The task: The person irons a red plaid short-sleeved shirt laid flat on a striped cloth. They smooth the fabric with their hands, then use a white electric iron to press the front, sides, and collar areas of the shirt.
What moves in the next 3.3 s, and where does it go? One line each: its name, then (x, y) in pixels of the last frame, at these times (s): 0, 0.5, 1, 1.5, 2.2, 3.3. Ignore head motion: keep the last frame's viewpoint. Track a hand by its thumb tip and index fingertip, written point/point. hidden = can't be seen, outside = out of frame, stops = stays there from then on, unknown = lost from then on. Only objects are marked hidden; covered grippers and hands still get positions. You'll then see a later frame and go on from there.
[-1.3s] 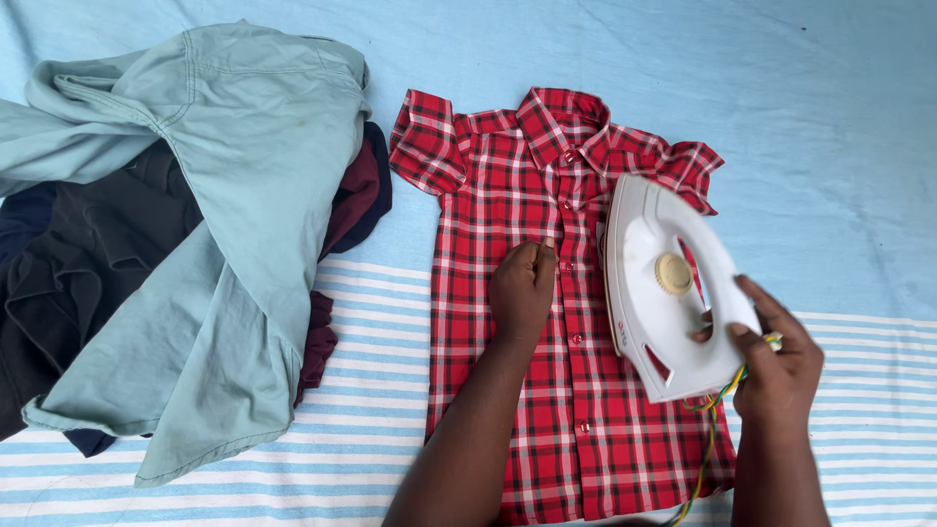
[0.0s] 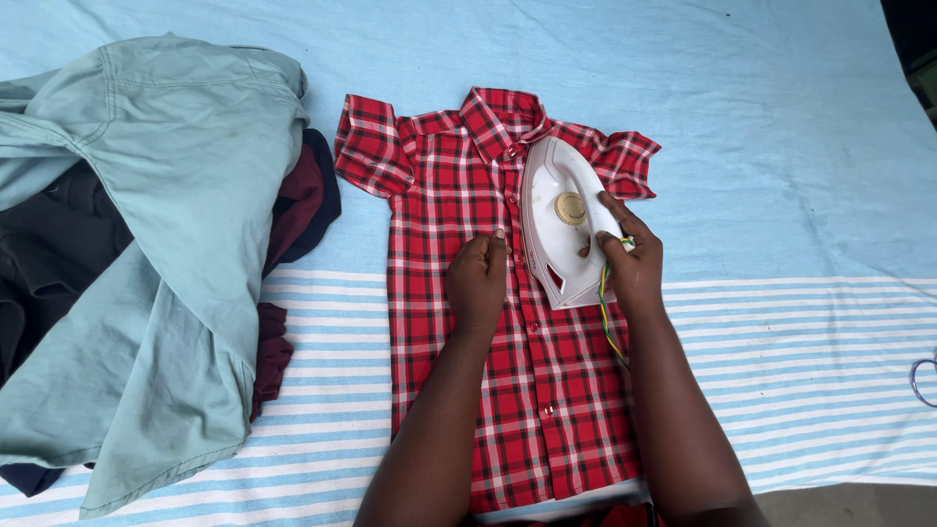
white electric iron: (568, 224) (585, 285) (590, 240) (664, 300) (731, 255) (749, 274)
left hand: (500, 234)/(499, 263) (503, 235)/(499, 265) (502, 238)/(497, 269) (499, 237)/(494, 267) (492, 240)/(487, 272) (393, 446)/(341, 406)
right hand: (602, 237)/(602, 196) (619, 312)/(622, 268) (614, 259)/(620, 215) (702, 350)/(718, 305) (764, 279)/(769, 252) (484, 511)/(481, 452)

